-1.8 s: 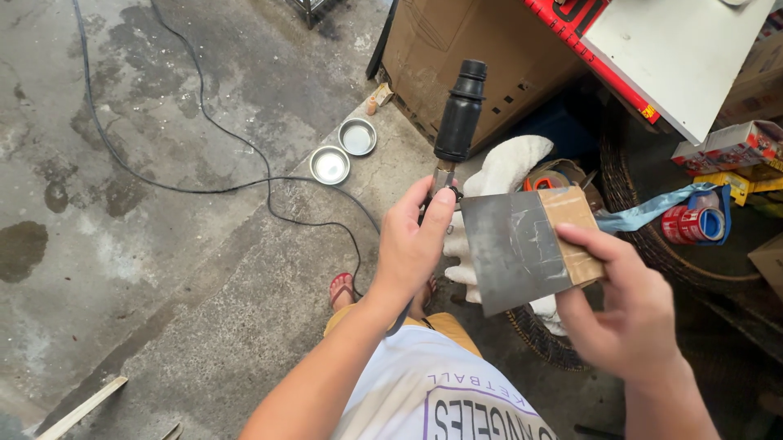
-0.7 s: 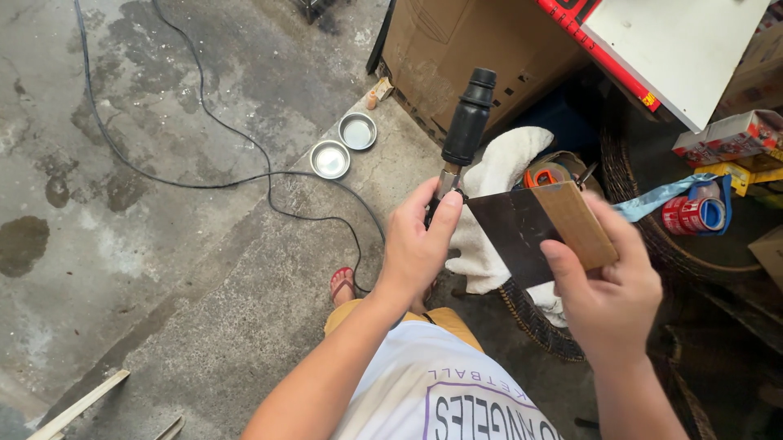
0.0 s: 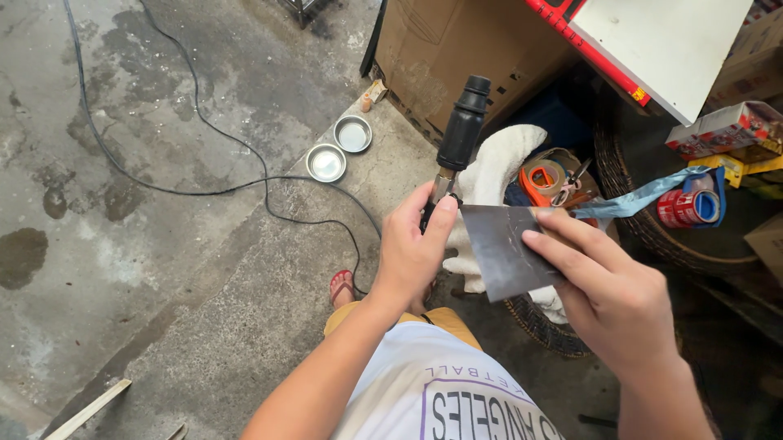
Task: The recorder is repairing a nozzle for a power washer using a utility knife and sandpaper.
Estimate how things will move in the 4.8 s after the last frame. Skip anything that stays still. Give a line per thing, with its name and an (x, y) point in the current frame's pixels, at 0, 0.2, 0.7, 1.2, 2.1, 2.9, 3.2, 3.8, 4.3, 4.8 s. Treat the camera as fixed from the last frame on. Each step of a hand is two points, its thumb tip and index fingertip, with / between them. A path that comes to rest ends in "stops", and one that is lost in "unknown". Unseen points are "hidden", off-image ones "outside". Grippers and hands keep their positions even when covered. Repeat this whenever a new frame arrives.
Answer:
black power washer nozzle with hose: (456, 149) (454, 148) (457, 149) (461, 155) (457, 154) (460, 156) (462, 159) (443, 166) (417, 172) (431, 217)
metal scraper with wooden handle: (516, 249) (524, 233) (527, 244) (538, 228) (525, 235) (527, 240) (529, 240) (629, 248) (577, 299) hidden
left hand: (450, 201)/(448, 192) (451, 202)/(448, 191) (452, 202)/(451, 194) (455, 205)/(454, 195) (452, 203)/(449, 196) (461, 206)/(455, 198) (462, 209)/(457, 200) (441, 207)/(448, 205) (417, 209)/(425, 207) (433, 249)/(432, 244)
right hand: (545, 275)/(532, 231) (538, 258)/(541, 216) (544, 277)/(558, 221) (543, 240)/(600, 198) (533, 256)/(559, 220) (541, 248)/(580, 202) (541, 248)/(578, 206) (643, 256)/(659, 236) (593, 301)/(600, 309) (544, 252)/(544, 253)

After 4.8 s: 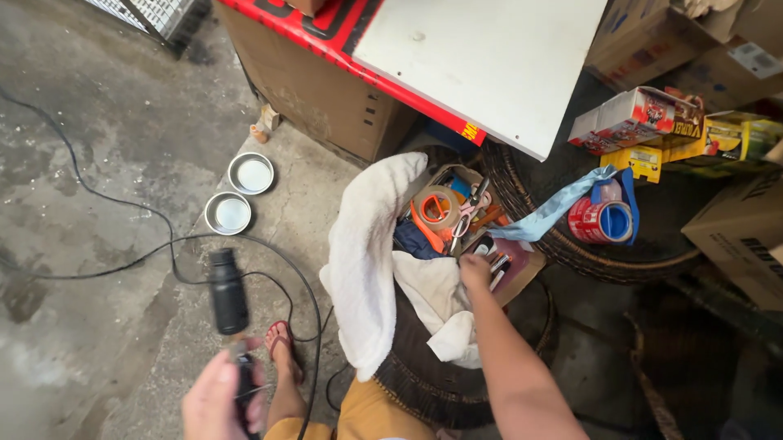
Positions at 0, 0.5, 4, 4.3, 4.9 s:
black power washer nozzle with hose: (231, 315) (381, 325) (318, 319) (353, 276) (266, 350)
orange and black utility knife: hidden hidden (481, 308) (454, 397) outside
left hand: (220, 369)/(246, 343) (368, 364)/(372, 352) (311, 342)/(329, 344) (319, 324)/(350, 313) (231, 439)/(293, 394)
right hand: (463, 259)/(464, 258) (462, 254)/(461, 250) (492, 302)/(486, 304) (467, 400)/(457, 338) outside

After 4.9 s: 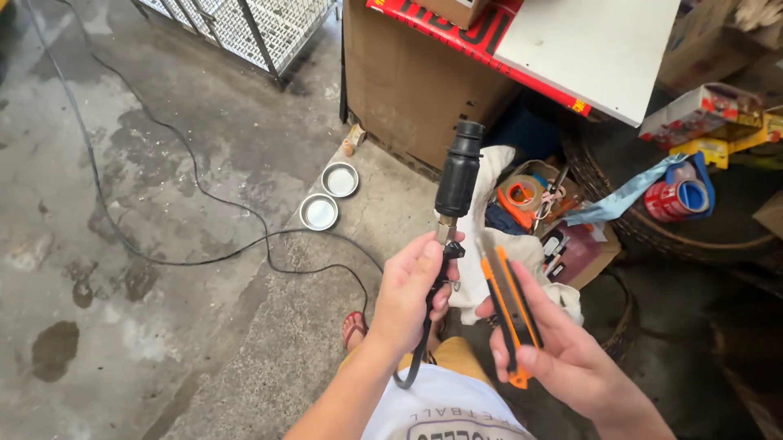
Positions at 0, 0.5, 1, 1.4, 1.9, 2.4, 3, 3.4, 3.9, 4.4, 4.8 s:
black power washer nozzle with hose: (454, 196) (428, 186) (436, 188) (439, 191) (446, 192) (433, 182) (429, 180) (428, 181) (437, 182) (446, 184) (447, 186)
orange and black utility knife: (509, 310) (509, 309) (505, 305) (501, 305) (503, 308) (511, 306) (505, 308) (511, 315) (501, 305) (484, 308) (489, 310)
left hand: (434, 247)/(461, 239) (406, 239)/(441, 230) (416, 241)/(447, 226) (426, 244)/(448, 226) (432, 245)/(447, 225) (419, 234)/(441, 219) (417, 234)/(440, 219) (415, 232)/(440, 220) (425, 235)/(448, 223) (434, 238)/(454, 225) (435, 240)/(455, 228)
right hand: (520, 363)/(512, 267) (511, 345)/(509, 279) (506, 338)/(505, 272) (512, 346)/(507, 280) (504, 347)/(503, 281) (526, 340)/(513, 269) (519, 330)/(511, 277) (520, 344)/(513, 276) (488, 322)/(501, 284) (475, 334)/(490, 271) (477, 339)/(490, 274)

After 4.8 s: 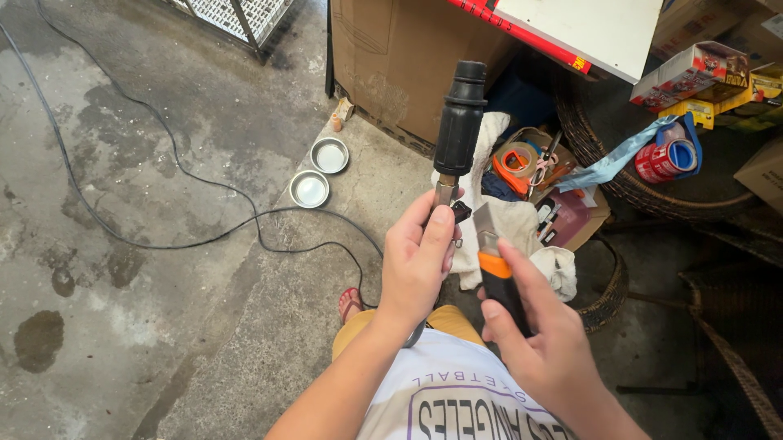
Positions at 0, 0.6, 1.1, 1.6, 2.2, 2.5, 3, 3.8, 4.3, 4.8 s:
black power washer nozzle with hose: (455, 153) (457, 154) (460, 155) (461, 157) (458, 158) (433, 143) (442, 139) (458, 149) (457, 155) (462, 161)
orange and black utility knife: (499, 281) (501, 284) (502, 284) (498, 284) (493, 300) (527, 307) (500, 288) (508, 290) (505, 306) (510, 313)
left hand: (445, 210)/(464, 198) (447, 211)/(464, 200) (451, 212)/(467, 206) (456, 214)/(466, 204) (453, 217)/(454, 203) (427, 202)/(446, 191) (428, 196)/(454, 186) (449, 212)/(466, 202) (457, 217)/(462, 197) (462, 222)/(462, 198)
right hand: (488, 311)/(499, 245) (491, 311)/(500, 241) (493, 309)/(501, 241) (489, 310)/(500, 247) (487, 318)/(492, 251) (502, 331)/(521, 243) (516, 295)/(499, 233) (509, 284)/(493, 222) (507, 282)/(492, 229) (512, 282)/(495, 230)

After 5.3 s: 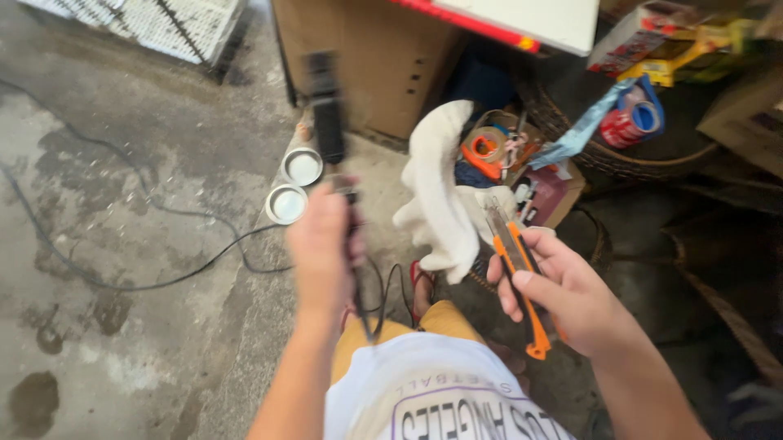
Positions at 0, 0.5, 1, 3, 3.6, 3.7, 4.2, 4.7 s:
black power washer nozzle with hose: (330, 137) (361, 189) (320, 190) outside outside outside outside outside
orange and black utility knife: (519, 275) (537, 244) hidden hidden hidden hidden hidden hidden
left hand: (350, 202)/(368, 191) (354, 227)/(374, 219) (333, 235)/(341, 222) unknown
right hand: (512, 274)/(504, 234) (537, 246)/(533, 240) (440, 223)/(439, 213) outside outside outside outside outside

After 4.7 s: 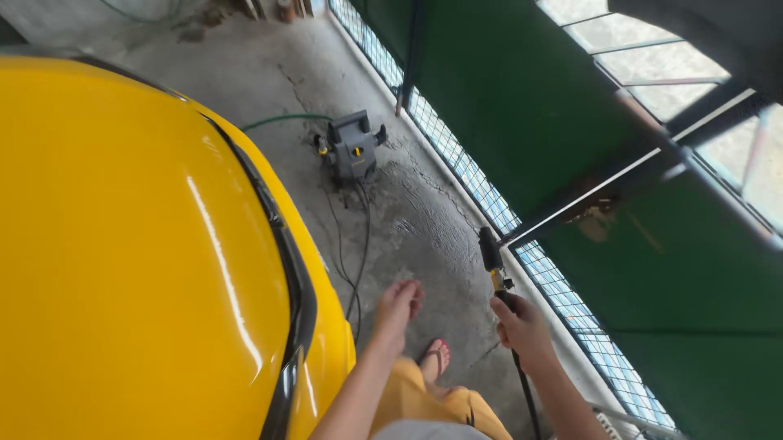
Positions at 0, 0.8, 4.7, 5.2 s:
black power washer nozzle with hose: (492, 260) (451, 201) hidden (451, 267)
left hand: (416, 282)/(422, 281) (332, 191)/(335, 192) (312, 167)/(318, 169) (359, 187)/(362, 191)
right hand: (496, 301)/(493, 304) (473, 206)/(454, 227) unknown

